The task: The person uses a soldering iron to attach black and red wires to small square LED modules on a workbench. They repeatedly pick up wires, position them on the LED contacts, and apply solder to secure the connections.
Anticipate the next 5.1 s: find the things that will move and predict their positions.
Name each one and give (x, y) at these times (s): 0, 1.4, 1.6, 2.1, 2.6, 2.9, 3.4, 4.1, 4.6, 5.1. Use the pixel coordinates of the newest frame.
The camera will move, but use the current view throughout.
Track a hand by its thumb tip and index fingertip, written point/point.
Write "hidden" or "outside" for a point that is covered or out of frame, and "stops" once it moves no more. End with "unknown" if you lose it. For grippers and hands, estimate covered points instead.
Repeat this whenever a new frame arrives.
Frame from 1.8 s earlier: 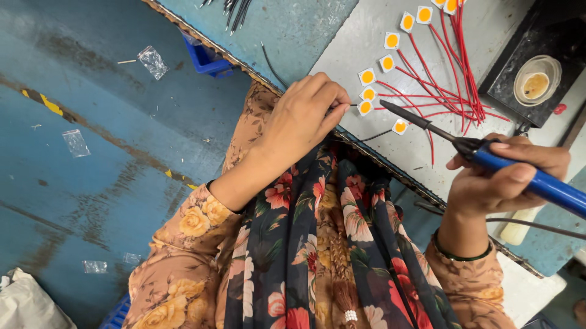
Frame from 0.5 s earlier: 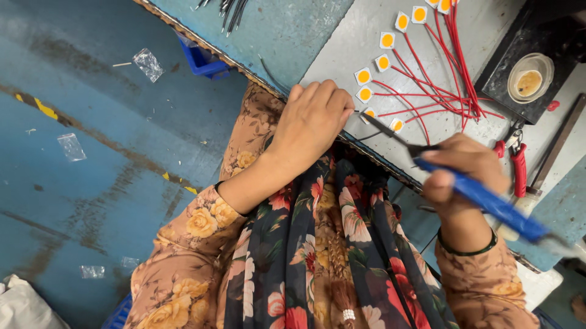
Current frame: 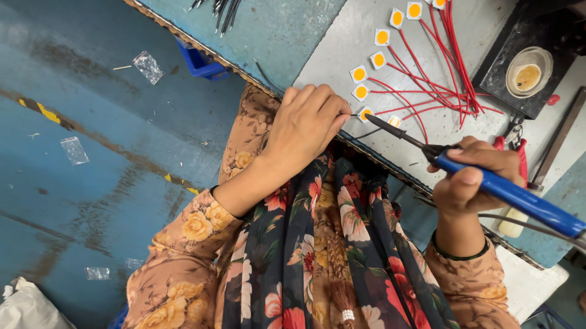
blue-handled soldering iron: (462, 169) (422, 185) (435, 176) (433, 176) (424, 178) (480, 172) (503, 159) (501, 162) (514, 162) (515, 173)
left hand: (345, 118)/(342, 112) (342, 116)/(337, 113) (342, 115)/(337, 113) (342, 115)/(339, 112) (343, 114)/(337, 111) (342, 112)/(337, 110) (345, 116)/(340, 111) (343, 105)/(343, 97) (342, 99)/(341, 97) (249, 72)/(246, 63)
right hand: (473, 175)/(478, 151) (397, 167)/(409, 158) (414, 168)/(424, 154) (417, 169)/(431, 156) (406, 164)/(415, 156) (510, 183)/(499, 157) (563, 176)/(523, 162) (557, 181)/(519, 163) (575, 183)/(534, 168) (556, 189)/(527, 185)

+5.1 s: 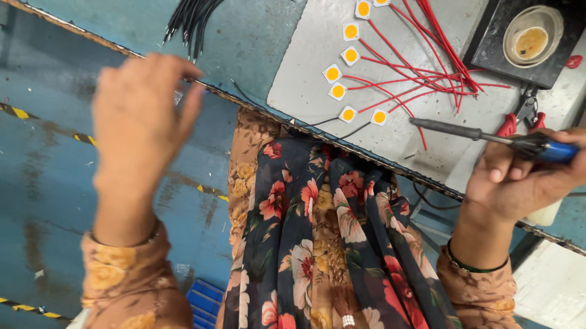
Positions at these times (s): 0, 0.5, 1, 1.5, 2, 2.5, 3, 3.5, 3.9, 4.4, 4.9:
blue-handled soldering iron: (531, 146) (498, 162) (441, 205) (422, 199) (414, 199) (398, 194) (393, 188) (421, 168) (430, 168) (527, 121) (537, 115)
short black wire: (316, 123) (324, 120) (330, 121) (329, 121) (329, 123) (326, 123) (324, 123) (321, 122) stops
left hand: (207, 93)/(200, 86) (326, 128)/(323, 117) (324, 127)/(321, 122) (325, 126)/(321, 121) (324, 130)/(320, 121) (323, 129)/(316, 122) (319, 128)/(311, 123) (318, 125)/(310, 123) (319, 126)/(309, 122) (321, 128)/(314, 123) (324, 125)/(318, 116)
right hand: (585, 159)/(547, 158) (549, 190)/(530, 160) (451, 209)/(453, 199) (431, 216)/(430, 196) (408, 206)/(418, 188) (386, 199)/(400, 183) (369, 186)/(381, 169) (427, 166)/(434, 151) (436, 171)/(440, 152) outside/(543, 127) outside/(547, 121)

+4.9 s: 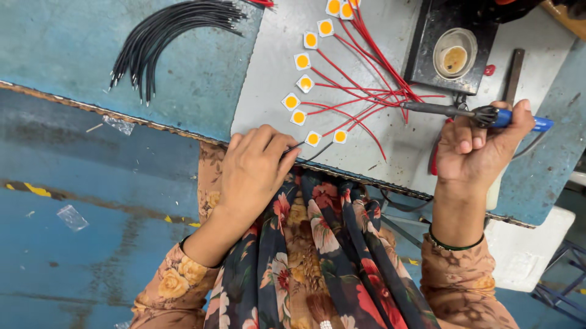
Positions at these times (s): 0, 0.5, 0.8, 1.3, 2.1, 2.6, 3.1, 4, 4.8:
blue-handled soldering iron: (485, 116) (547, 117) (557, 118) (547, 109) (546, 118) (502, 129) (399, 195) (428, 181) (476, 33)
short black wire: (293, 147) (292, 144) (296, 145) (296, 143) (299, 140) stops
square LED module with red wire: (313, 139) (313, 139) (313, 139) (313, 139) (313, 139) (316, 127) stops
right hand: (530, 110)/(494, 121) outside/(560, 126) (585, 140)/(570, 125) (580, 120)/(561, 112) outside/(562, 137) (553, 146)/(519, 145) (380, 200)/(388, 178) (423, 182)/(427, 164) (483, 33)/(488, 29)

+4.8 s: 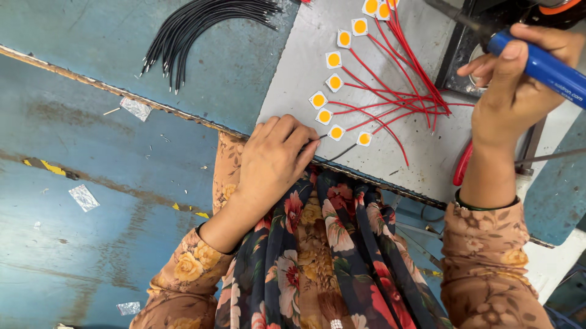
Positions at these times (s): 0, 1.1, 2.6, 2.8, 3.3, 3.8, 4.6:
blue-handled soldering iron: (508, 46) (534, 25) (406, 196) (408, 198) (402, 198) (417, 196) (461, 187)
right hand: (515, 47)/(520, 43) (561, 32)/(544, 26) (386, 202)/(402, 181) (389, 203)/(403, 180) (384, 200)/(392, 181) (399, 197)/(404, 174) (473, 198)/(468, 168)

